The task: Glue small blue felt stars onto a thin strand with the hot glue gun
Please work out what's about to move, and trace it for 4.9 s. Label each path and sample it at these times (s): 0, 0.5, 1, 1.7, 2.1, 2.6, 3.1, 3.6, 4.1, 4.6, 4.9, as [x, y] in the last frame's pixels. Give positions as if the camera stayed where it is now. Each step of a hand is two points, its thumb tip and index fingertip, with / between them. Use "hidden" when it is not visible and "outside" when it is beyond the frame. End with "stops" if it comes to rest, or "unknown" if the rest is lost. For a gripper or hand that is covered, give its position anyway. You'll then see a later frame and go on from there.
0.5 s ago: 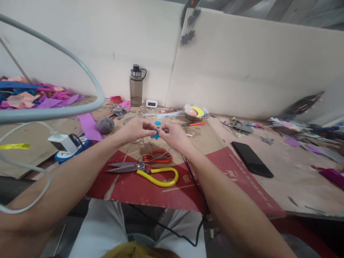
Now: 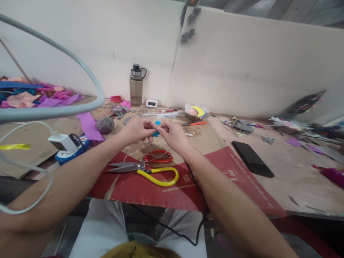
small blue felt star: [155, 133] [155, 128] [154, 128] [132, 109] [129, 109] [148, 114] [155, 118] [132, 99] [139, 104] [142, 110] [143, 111]
thin gray yarn strand: [145, 148] [145, 148] [145, 147] [140, 141] [140, 143] [137, 138] [145, 143] [130, 142] [133, 145] stops
blue hot glue gun: hidden hidden hidden [174, 133] [174, 133] [174, 133] [174, 133] [174, 133] [170, 132] [178, 106] [168, 110]
left hand: [159, 132]/[157, 132] [152, 127]/[152, 127] [153, 127]/[154, 127] [130, 107]/[130, 108] [128, 105]/[127, 106] [145, 113]/[145, 113] [151, 117]/[152, 116] [128, 100]/[127, 101] [136, 105]/[136, 104] [141, 111]/[138, 111] [142, 112]/[140, 113]
right hand: [157, 128]/[158, 131] [158, 127]/[159, 129] [157, 124]/[159, 130] [181, 103]/[176, 110] [167, 127]/[161, 137] [152, 127]/[154, 124] [150, 132]/[147, 129] [140, 139]/[143, 146] [172, 139]/[174, 140] [173, 119]/[174, 112] [164, 119]/[164, 117]

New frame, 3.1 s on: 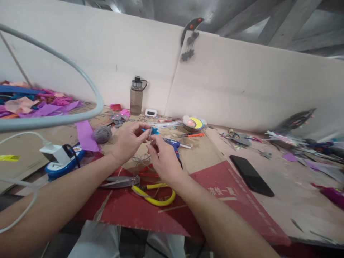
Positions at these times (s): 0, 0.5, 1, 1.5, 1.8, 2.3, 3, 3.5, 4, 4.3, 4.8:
small blue felt star: [154, 131] [132, 111] [138, 116] [141, 122] [143, 123] stops
thin gray yarn strand: [143, 156] [127, 154] [130, 157] stops
blue hot glue gun: [173, 145] [173, 145] [169, 144] [177, 120] [168, 125] [164, 126] stops
left hand: [150, 130]/[151, 129] [128, 111]/[127, 113] [136, 117]/[136, 116] [141, 123]/[138, 123] stops
right hand: [148, 145]/[146, 142] [138, 154]/[141, 160] [170, 151]/[173, 153] [172, 132]/[173, 125] [163, 133]/[163, 130] [159, 136]/[160, 128] stops

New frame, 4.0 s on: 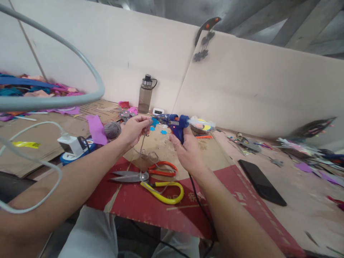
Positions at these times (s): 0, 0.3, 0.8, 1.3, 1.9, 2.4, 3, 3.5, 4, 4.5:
small blue felt star: [154, 122] [154, 122] [154, 122] [153, 122] [154, 122] [150, 118] [152, 129] [163, 131] stops
thin gray yarn strand: [141, 152] [141, 152] [141, 152] [141, 152] [141, 152] [139, 152] [145, 153] [153, 158] stops
blue hot glue gun: [177, 124] [177, 124] [177, 125] [177, 125] [177, 124] [182, 123] [172, 141] stops
left hand: [154, 120]/[151, 122] [154, 120]/[151, 122] [154, 120]/[150, 121] [152, 120]/[150, 122] [154, 121]/[151, 122] [148, 118]/[146, 118] [156, 127]/[156, 129] [162, 132]/[161, 128] [167, 131]/[165, 132] [166, 130]/[163, 131]
right hand: [172, 134]/[172, 123] [173, 133]/[172, 123] [172, 134]/[172, 124] [172, 134]/[172, 124] [172, 134]/[172, 123] [178, 129]/[177, 129] [172, 132]/[175, 133] [164, 134]/[167, 132] [170, 130]/[168, 135] [169, 131]/[167, 137]

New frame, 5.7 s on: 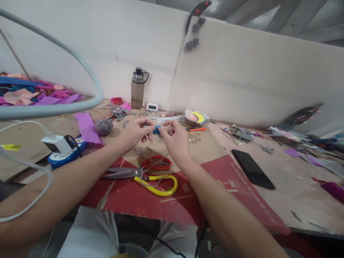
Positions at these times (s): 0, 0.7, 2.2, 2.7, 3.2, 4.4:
small blue felt star: [156, 130] [156, 132] [145, 117] [140, 113] [141, 116] [143, 119]
thin gray yarn strand: [148, 153] [148, 153] [142, 151] [140, 149] [140, 150] [143, 151]
blue hot glue gun: [164, 135] [164, 135] [164, 135] [170, 138] [173, 132] [164, 121]
left hand: [157, 128]/[155, 129] [157, 127]/[156, 130] [144, 114]/[142, 115] [140, 110]/[135, 113] [142, 112]/[138, 115] [142, 115]/[141, 118]
right hand: [160, 127]/[162, 125] [158, 128]/[158, 130] [149, 138]/[144, 142] [172, 131]/[174, 138] [171, 135]/[172, 138] [159, 130]/[160, 127]

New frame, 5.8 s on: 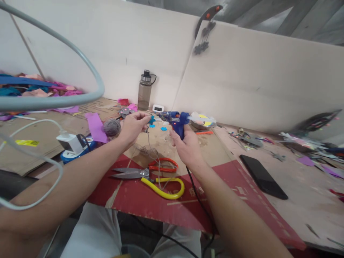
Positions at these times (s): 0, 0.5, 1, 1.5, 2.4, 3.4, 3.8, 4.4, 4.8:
small blue felt star: [152, 120] [157, 124] [157, 122] [158, 125] [161, 129] [162, 133] [161, 133] [154, 124] [139, 113]
thin gray yarn strand: [150, 150] [150, 150] [156, 153] [162, 156] [160, 157] [162, 161] [161, 161] [161, 162] [144, 149]
blue hot glue gun: [177, 120] [185, 129] [192, 138] stops
left hand: [152, 117]/[149, 119] [157, 121]/[156, 122] [154, 121]/[155, 120] [158, 122]/[156, 123] [161, 125]/[159, 127] [162, 132]/[163, 130] [160, 132]/[160, 133] [153, 121]/[152, 122] [138, 110]/[134, 112]

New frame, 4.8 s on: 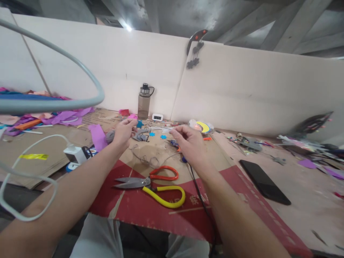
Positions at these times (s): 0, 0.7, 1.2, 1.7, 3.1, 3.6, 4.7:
small blue felt star: [140, 124] [143, 119] [150, 127] [149, 126] [151, 128] stops
blue hot glue gun: [176, 145] [181, 146] [188, 123] hidden [172, 132] [171, 132] [180, 145]
left hand: [139, 122]/[136, 123] [142, 119]/[139, 119] [149, 123]/[147, 125] [149, 123]/[146, 126] [150, 124]/[148, 126] [150, 125]/[148, 127] [149, 128]/[148, 128]
right hand: [172, 130]/[172, 135] [180, 150]/[186, 156] [182, 135]/[181, 130] unknown

